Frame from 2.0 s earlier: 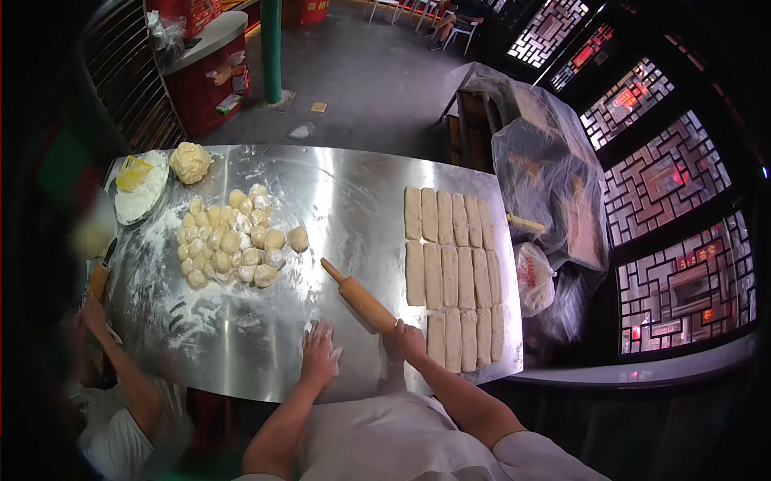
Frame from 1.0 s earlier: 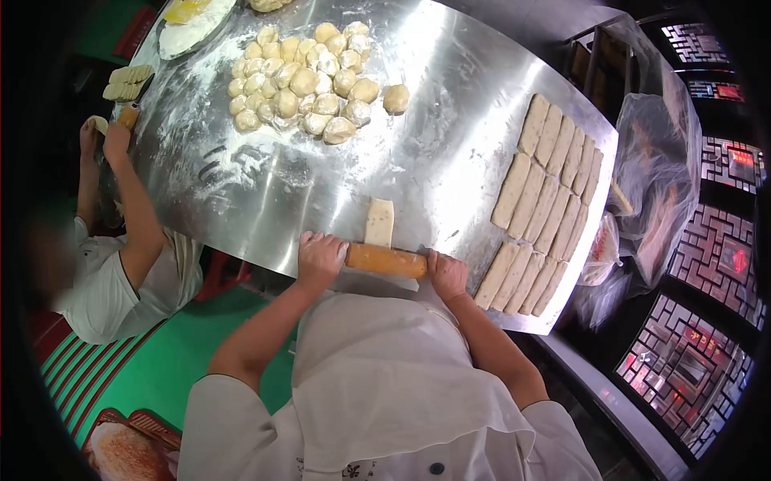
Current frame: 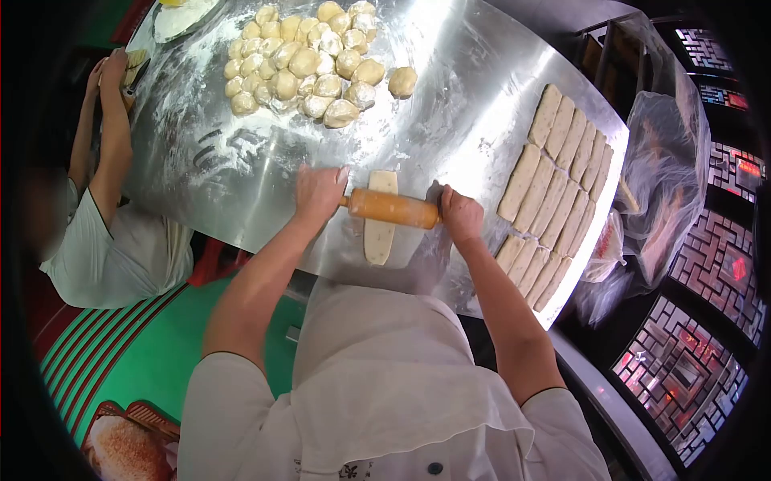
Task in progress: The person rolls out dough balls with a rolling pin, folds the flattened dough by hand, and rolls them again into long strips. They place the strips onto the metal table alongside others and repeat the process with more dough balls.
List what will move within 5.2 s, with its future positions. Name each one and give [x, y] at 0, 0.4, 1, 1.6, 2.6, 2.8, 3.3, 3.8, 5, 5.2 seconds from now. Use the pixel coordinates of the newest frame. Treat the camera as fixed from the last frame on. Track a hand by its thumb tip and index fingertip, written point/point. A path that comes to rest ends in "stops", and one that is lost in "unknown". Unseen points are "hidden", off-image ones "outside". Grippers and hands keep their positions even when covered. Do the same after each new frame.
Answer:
wooden rolling pin: [393, 208] [389, 228] [438, 192] [445, 195] [437, 173] [437, 173] [437, 173] [437, 173] [484, 188] [488, 191]
speckled dough strip: [379, 225] [379, 225] [380, 236] [383, 226] [402, 232] [397, 248] [503, 266] [496, 262] stops
left hand: [348, 171]/[335, 184] [340, 200]/[332, 209] [370, 263]/[377, 234] [377, 276]/[397, 255] [340, 205]/[342, 196] [339, 216]/[343, 210] [499, 230]/[499, 220] [486, 230]/[490, 208] [493, 240]/[492, 219] [485, 249]/[479, 230]
right hand: [445, 188]/[448, 204] [436, 213]/[440, 226] [458, 235]/[454, 248] [466, 232]/[452, 252] [399, 247]/[403, 239] [419, 257]/[420, 253] [475, 284]/[476, 274] [473, 284]/[473, 273] [483, 260]/[506, 233] [486, 260]/[507, 234]

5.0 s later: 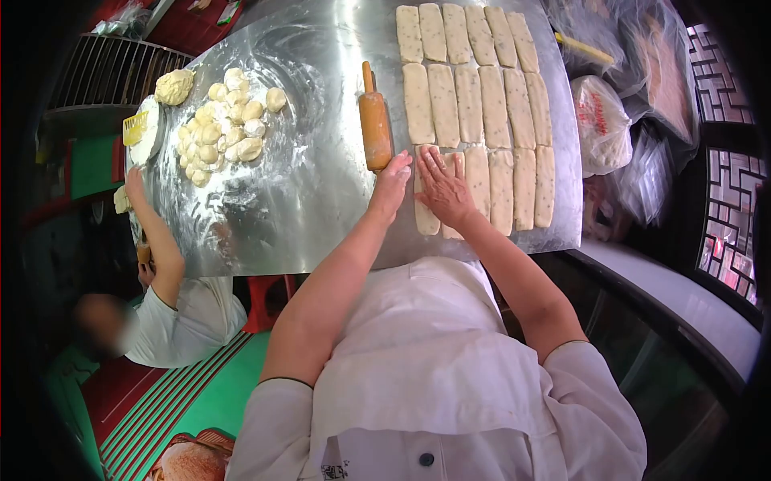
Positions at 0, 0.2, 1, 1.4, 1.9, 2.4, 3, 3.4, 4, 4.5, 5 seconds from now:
wooden rolling pin: [376, 130] [383, 130] [393, 129] [392, 128] [388, 129] [383, 132] [348, 138] [356, 137] [356, 138] [352, 136] [344, 136]
speckled dough strip: [423, 195] [425, 195] [427, 190] [427, 190] [426, 173] [429, 181] stops
left hand: [408, 169]/[406, 151] [407, 182]/[403, 169] [412, 193]/[407, 180] [420, 170]/[412, 152] [358, 199]/[367, 189] [254, 201]/[262, 193] [156, 142]/[152, 141] [155, 147]/[164, 147] [164, 136]/[173, 134] [162, 130]/[163, 136] [223, 171]/[227, 181]
right hand: [418, 194]/[422, 156] [421, 193]/[423, 156] [436, 198]/[442, 160] [448, 192]/[451, 156] [411, 225]/[403, 191] [378, 194]/[386, 198] [367, 188]/[378, 198] [372, 188]/[381, 196] [372, 188]/[382, 196] [371, 188]/[380, 196] [364, 183]/[375, 197]

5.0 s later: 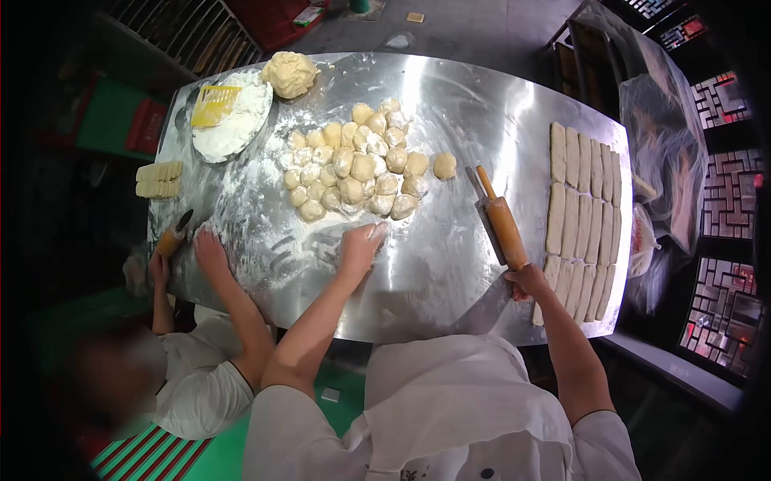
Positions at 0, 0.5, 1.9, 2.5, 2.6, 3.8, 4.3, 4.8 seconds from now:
wooden rolling pin: [506, 232] [505, 232] [498, 245] [497, 251] [500, 259] [461, 294] [464, 315] [497, 278]
floured dough piece: [382, 204] [356, 195] [358, 238] hidden hidden [452, 285] [454, 283] [377, 246]
left hand: [379, 224]/[372, 235] [370, 201]/[346, 185] [379, 246]/[357, 234] [469, 298]/[458, 279] [474, 293]/[466, 269] [421, 277]/[415, 280] [450, 273]/[438, 261] [381, 254]/[373, 249]
right hand: [506, 276]/[516, 290] [507, 275]/[517, 289] [508, 285]/[514, 295] [509, 289]/[516, 300] [510, 298]/[517, 307] [493, 282]/[496, 290] [494, 296]/[499, 304] [528, 289]/[527, 299]

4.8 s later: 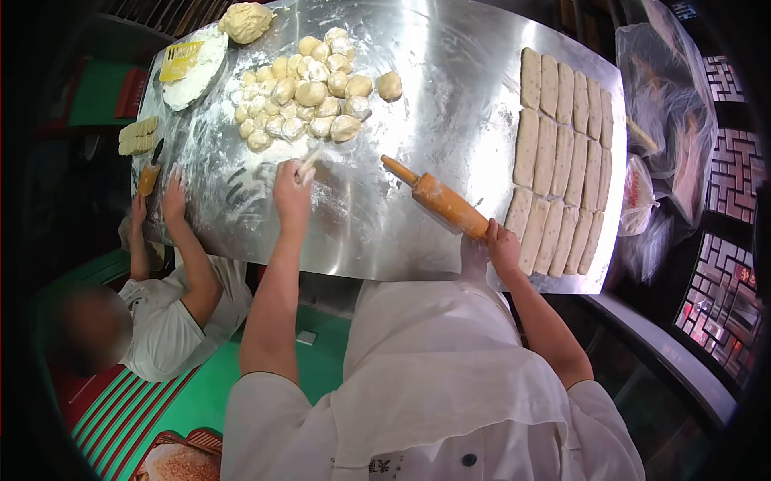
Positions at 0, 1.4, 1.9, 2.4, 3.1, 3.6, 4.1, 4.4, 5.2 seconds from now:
wooden rolling pin: [449, 206] [409, 215] [424, 234] [447, 200] [402, 174] [408, 224] [410, 228] [433, 205] [450, 184]
floured dough piece: [308, 166] [402, 211] [314, 202] [398, 219] [402, 208] [402, 208] [380, 194] [285, 171] [405, 214]
left hand: [312, 174]/[302, 169] [377, 176]/[369, 173] [297, 199]/[286, 198] [400, 247]/[398, 235] [357, 148]/[351, 162] [392, 186]/[384, 169] [361, 180]/[358, 176] [267, 181]/[264, 178] [409, 217]/[402, 193]
right hand: [488, 223]/[489, 236] [450, 192]/[456, 206] [468, 225]/[475, 240] [490, 212]/[487, 227] [450, 136]/[457, 152] [441, 208]/[449, 221] [453, 219]/[459, 232] [475, 217]/[478, 231] [466, 225]/[474, 219]

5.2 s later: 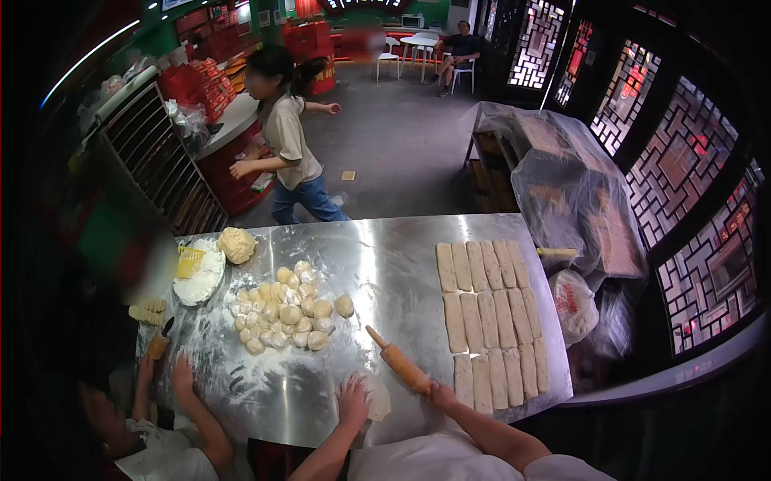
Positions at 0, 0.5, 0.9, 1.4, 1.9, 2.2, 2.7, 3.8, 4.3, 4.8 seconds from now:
floured dough ball: [317, 340] [317, 340] [317, 340] [317, 338] [317, 338] [253, 301] [248, 312] [248, 312] [248, 312] hidden
left hand: [375, 397]/[367, 381] [386, 395]/[370, 371] [364, 386]/[352, 369] [316, 346]/[299, 339] [319, 345]/[306, 330] [261, 308]/[248, 296] [334, 376]/[328, 359] [387, 401]/[376, 374] [386, 400]/[375, 374] [377, 394]/[374, 376]
right hand: [426, 395]/[432, 389] [436, 378]/[434, 394] [435, 380]/[435, 394] [435, 378]/[433, 393] [434, 378]/[433, 394] [440, 376]/[438, 392] [438, 376]/[435, 392] [433, 371]/[433, 387] [428, 368]/[427, 383] [420, 380]/[424, 382]

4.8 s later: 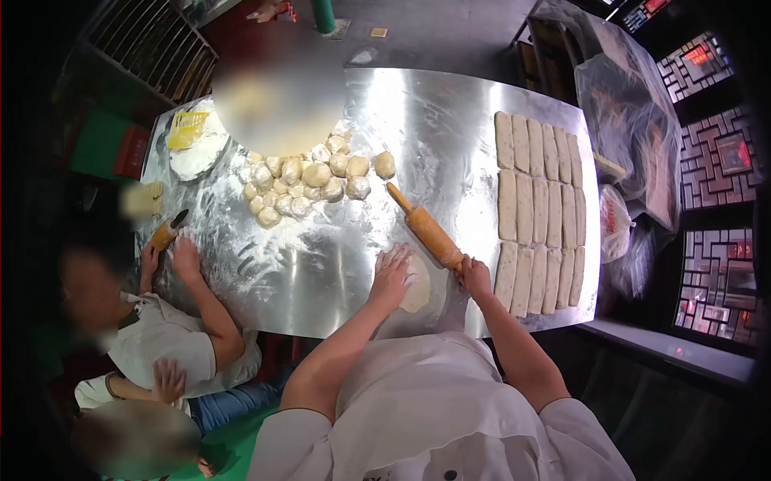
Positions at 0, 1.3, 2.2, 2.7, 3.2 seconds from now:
wooden rolling pin: [434, 237] [404, 259] [403, 265] [404, 265] [375, 259]
left hand: [413, 277]/[412, 255] [369, 231]/[361, 237] [370, 235]/[364, 240] [356, 259]/[348, 250] [334, 268]/[337, 242]
right hand: [459, 264]/[461, 267] [447, 231]/[452, 246] [551, 286]/[543, 284] [576, 267]/[572, 265] [558, 346]/[556, 348]

